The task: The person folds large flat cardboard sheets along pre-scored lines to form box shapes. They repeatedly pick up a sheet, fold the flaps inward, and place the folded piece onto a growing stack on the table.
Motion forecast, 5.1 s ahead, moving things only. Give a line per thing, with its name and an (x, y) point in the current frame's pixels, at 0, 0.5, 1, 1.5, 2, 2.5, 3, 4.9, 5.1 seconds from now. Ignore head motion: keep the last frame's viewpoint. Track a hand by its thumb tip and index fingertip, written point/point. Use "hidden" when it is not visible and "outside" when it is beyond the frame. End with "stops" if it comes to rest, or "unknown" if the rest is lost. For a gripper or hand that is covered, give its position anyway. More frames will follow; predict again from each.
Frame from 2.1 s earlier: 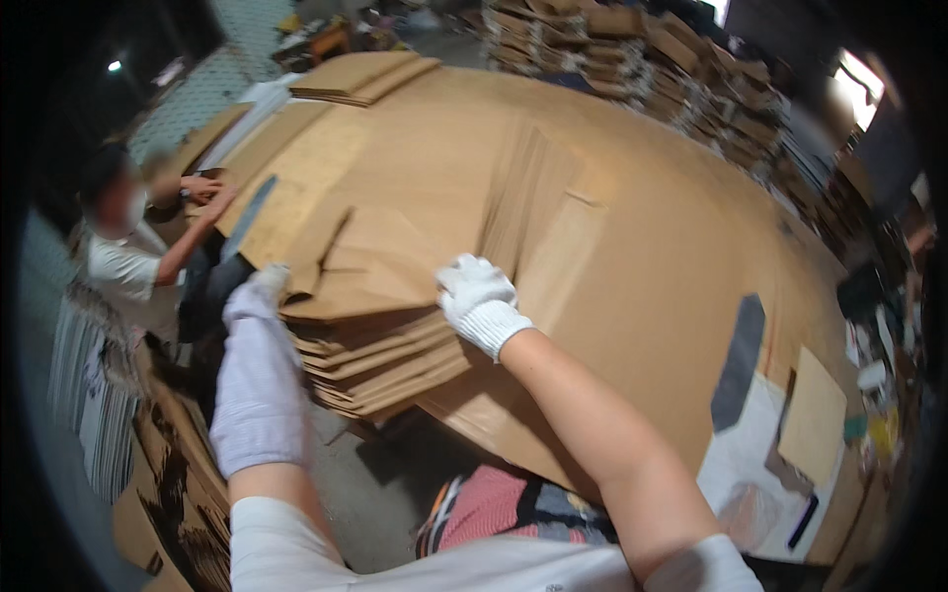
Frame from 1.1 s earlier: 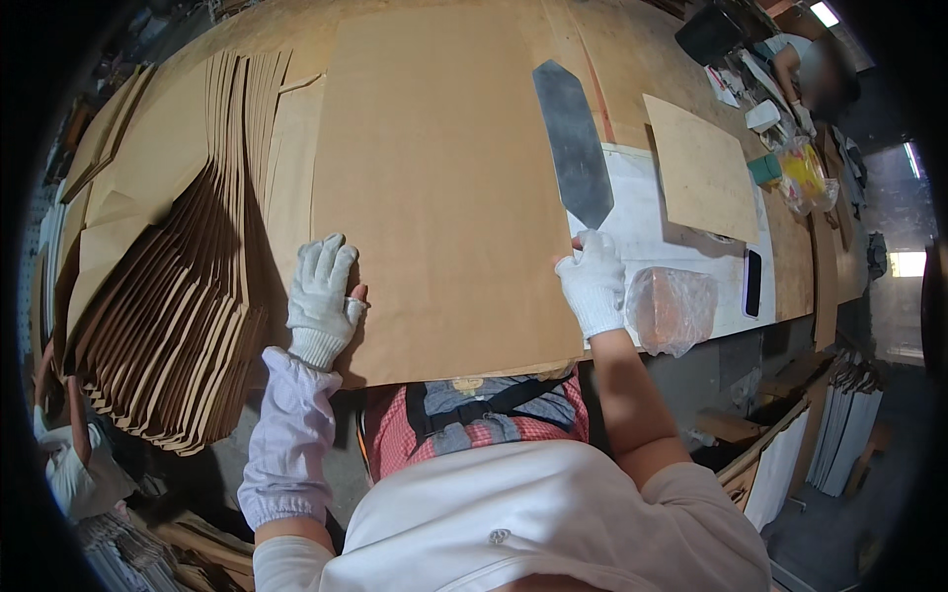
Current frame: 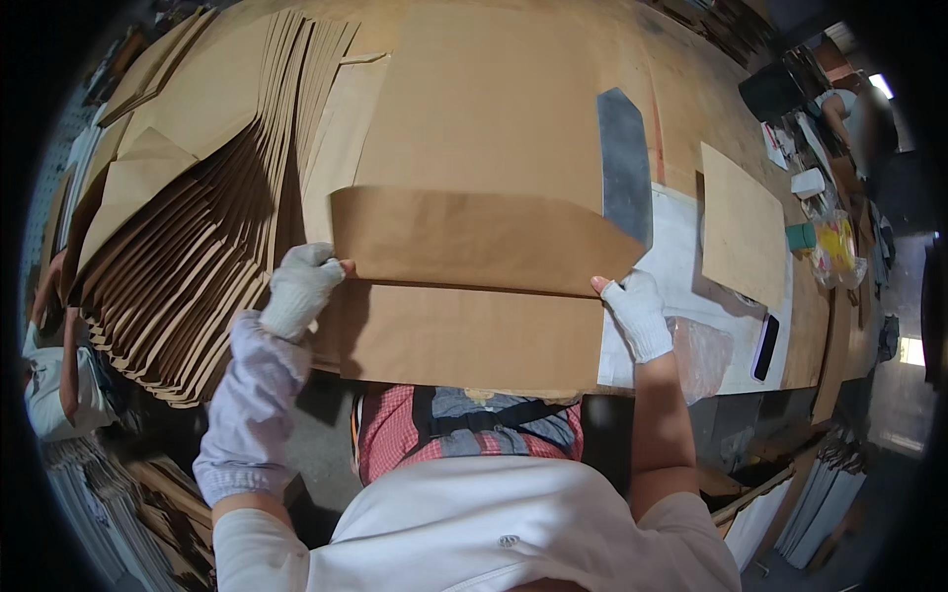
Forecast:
brown paper sack: (481, 163) (480, 163) (489, 158) (483, 161) (488, 158) (493, 160) (482, 209) (469, 185) (475, 180)
left hand: (344, 271)/(344, 271) (363, 239)/(350, 258) (431, 262)/(440, 220) (405, 274)/(387, 208) (424, 272)/(415, 209) (421, 182)/(421, 149) (472, 360)/(479, 335) (395, 307)/(389, 251) (405, 307)/(390, 248)
right hand: (594, 285)/(603, 281) (596, 279)/(612, 255) (486, 274)/(495, 226) (551, 278)/(577, 228) (517, 322)/(536, 264) (456, 351)/(458, 331) (642, 304)/(585, 267) (395, 314)/(377, 291) (435, 292)/(430, 268)

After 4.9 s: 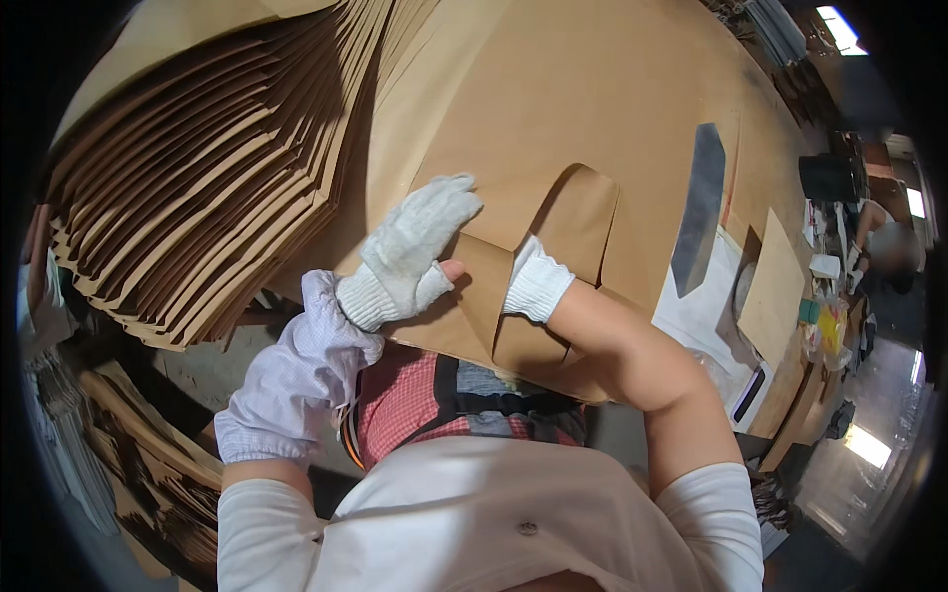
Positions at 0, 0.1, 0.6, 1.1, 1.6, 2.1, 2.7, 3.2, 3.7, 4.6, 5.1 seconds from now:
pointed metal folding template: (699, 209) (699, 209) (699, 209) (691, 199) (712, 213) (515, 267) (500, 261) (519, 262) (520, 263) (525, 224) (589, 206)
brown paper sack: (555, 155) (556, 151) (548, 168) (547, 157) (546, 144) (554, 148) (547, 147) (547, 147) (547, 147) (550, 138) (567, 139)
left hand: (469, 270)/(473, 203) (470, 270)/(472, 199) (475, 268)/(485, 199) (494, 277)/(528, 190) (515, 272)/(524, 202) (428, 273)/(403, 193) (421, 299)/(439, 250) (407, 298)/(439, 246) (414, 310)/(452, 259) (463, 215)/(472, 164) (469, 239)/(484, 192)
right hand: (447, 271)/(429, 239) (494, 257)/(490, 228) (530, 178)/(540, 164) (684, 216)/(705, 226) (738, 259)/(746, 256) (592, 262)/(602, 258) (572, 249)/(583, 246) (511, 287)/(538, 235) (550, 282)/(554, 253) (568, 262)/(604, 239) (568, 291)/(594, 256)

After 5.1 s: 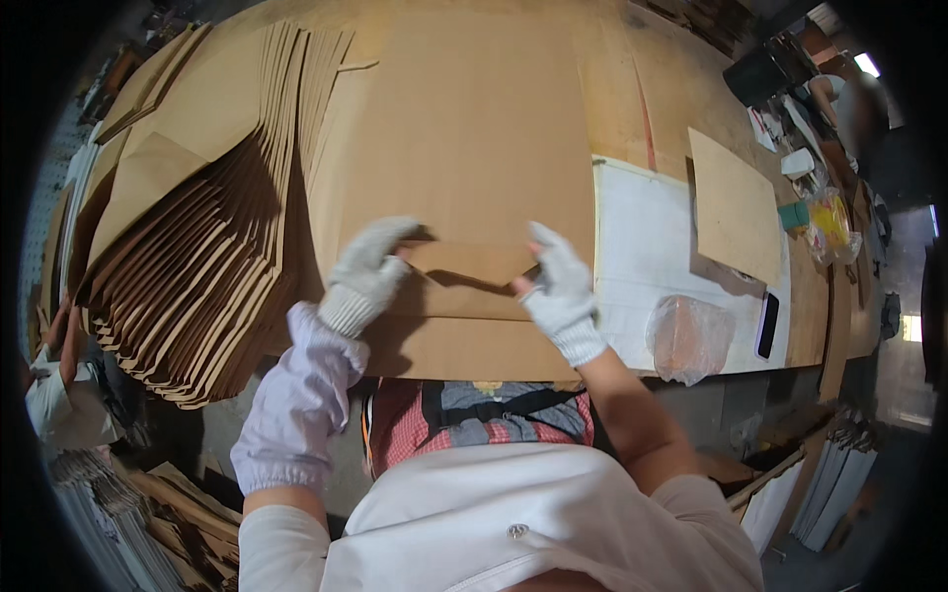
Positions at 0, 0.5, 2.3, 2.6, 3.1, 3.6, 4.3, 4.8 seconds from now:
pointed metal folding template: (518, 211) (568, 178) (586, 182) stops
brown paper sack: (477, 163) (477, 173) (193, 111) (211, 176) (205, 113) stops
brown paper sack: (474, 351) (474, 351) (474, 351) (474, 351) (485, 210) (489, 208) (485, 168) (483, 178)
left hand: (411, 273)/(412, 232) (356, 277)/(359, 260) (89, 239)/(89, 242) (96, 298)/(93, 291) (381, 273)/(369, 227) (397, 269)/(394, 219) (371, 264)/(364, 274) (378, 251)/(366, 274)
right hand: (516, 290)/(526, 251) (603, 203)/(615, 193) (223, 154)/(224, 151) (280, 251)/(275, 228) (584, 290)/(611, 272) (599, 278)/(601, 275) (602, 279)/(614, 291) (610, 289)/(619, 291)

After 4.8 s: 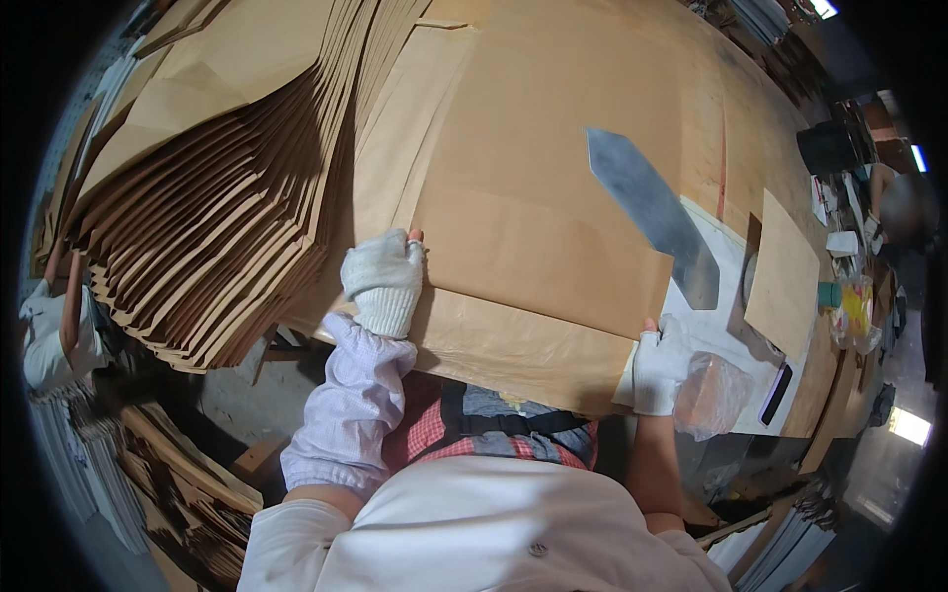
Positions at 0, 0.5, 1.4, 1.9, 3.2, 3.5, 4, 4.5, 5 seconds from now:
pointed metal folding template: (655, 212) (655, 212) (655, 212) (655, 212) (655, 212) (655, 212) (655, 212) (655, 196) (534, 276)
brown paper sack: (551, 178) (554, 171) (568, 176) (565, 184) (546, 197) (549, 200) (545, 199) (541, 199) (557, 167)
left hand: (421, 231)/(401, 252) (425, 227)/(406, 202) (496, 289)/(516, 226) (485, 218)/(478, 201) (560, 250)/(583, 206) (532, 277)/(558, 219) (467, 308)/(463, 237) (467, 322)/(477, 245) (511, 294)/(496, 229)
right hand: (648, 324)/(656, 328) (579, 300)/(600, 251) (593, 356)/(617, 320) (530, 363)/(536, 348) (578, 319)/(607, 278) (586, 328)/(615, 289) (555, 282)/(590, 234) (675, 238)/(706, 227) (638, 277)/(643, 271)

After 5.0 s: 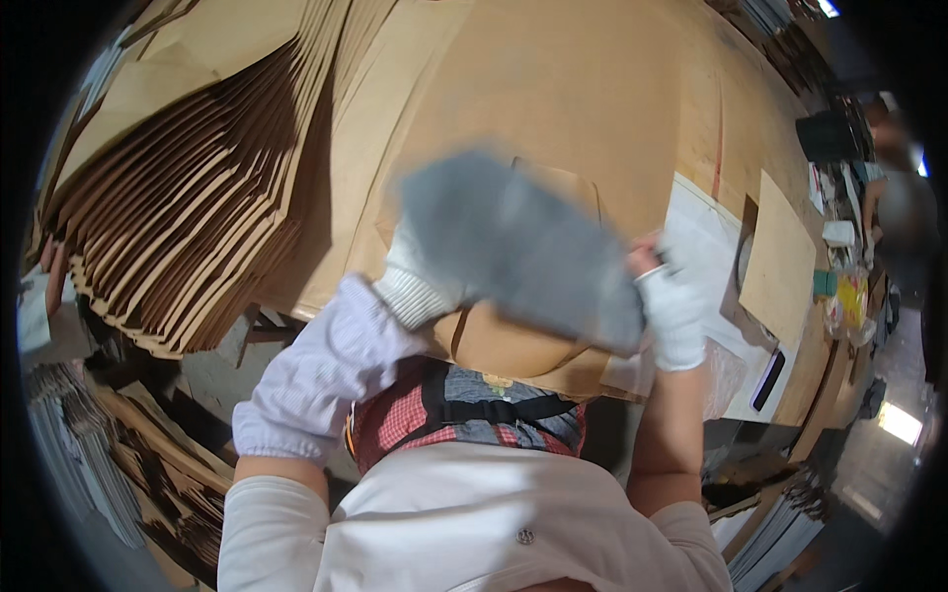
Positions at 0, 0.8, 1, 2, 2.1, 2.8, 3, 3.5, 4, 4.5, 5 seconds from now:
pointed metal folding template: (521, 252) (501, 260) (492, 259) (511, 261) (509, 262) (514, 229) (530, 228) (507, 267) (523, 245) (770, 291) (773, 300)
brown paper sack: (548, 141) (544, 150) (544, 150) (544, 150) (544, 150) (552, 148) (556, 146) (546, 155) (552, 137) (547, 160) (494, 115)
left hand: (496, 270)/(482, 202) (424, 305)/(439, 254) (412, 306)/(426, 253) (399, 302)/(430, 255) (404, 305)/(436, 260) (448, 257)/(445, 210) (458, 224)/(462, 157) (479, 311)/(521, 262) (393, 232)/(390, 203) (403, 198)/(405, 197) (382, 244)/(383, 246)
right hand: (630, 256)/(635, 250) (579, 246)/(585, 244) (563, 241)/(569, 239) (511, 297)/(534, 240) (514, 285)/(528, 243) (563, 300)/(590, 282) (575, 280)/(616, 245) (524, 316)/(543, 269) (600, 273)/(625, 269) (763, 347)/(776, 346) (641, 246)/(626, 248)

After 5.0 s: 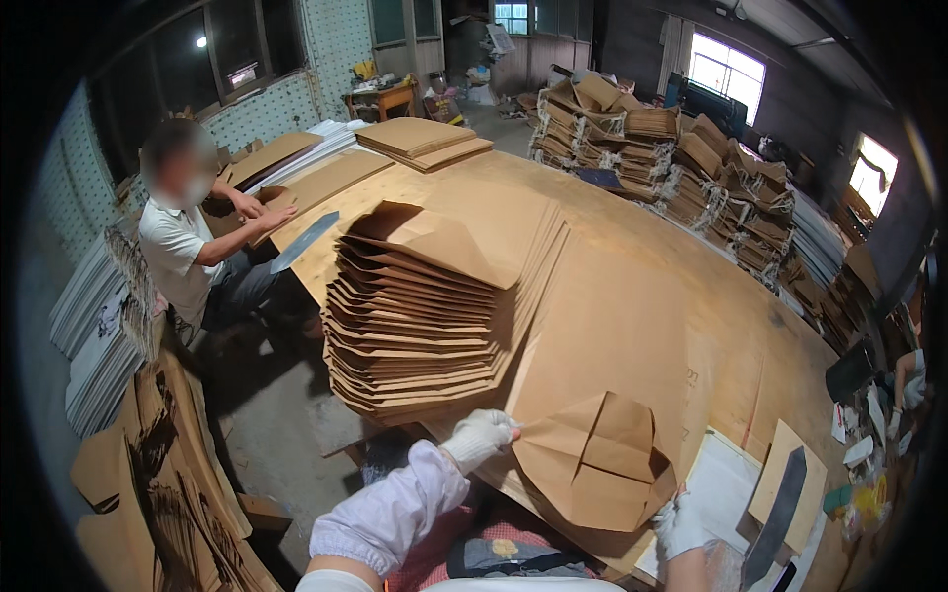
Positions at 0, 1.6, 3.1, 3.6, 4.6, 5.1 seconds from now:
stack of folded brown paper sacks: (437, 296) (478, 249) (459, 320) (457, 322) (444, 329) (475, 358)
left hand: (518, 432)/(517, 434) (383, 304)/(388, 287) (375, 314)/(364, 319) (370, 299)/(364, 312) (354, 303)/(356, 321) (378, 348)/(380, 365)
right hand: (681, 483)/(670, 484) (383, 216)/(387, 212) (476, 359)/(530, 370) (488, 356)/(521, 383) (491, 351)/(519, 371) (528, 381)/(551, 394)

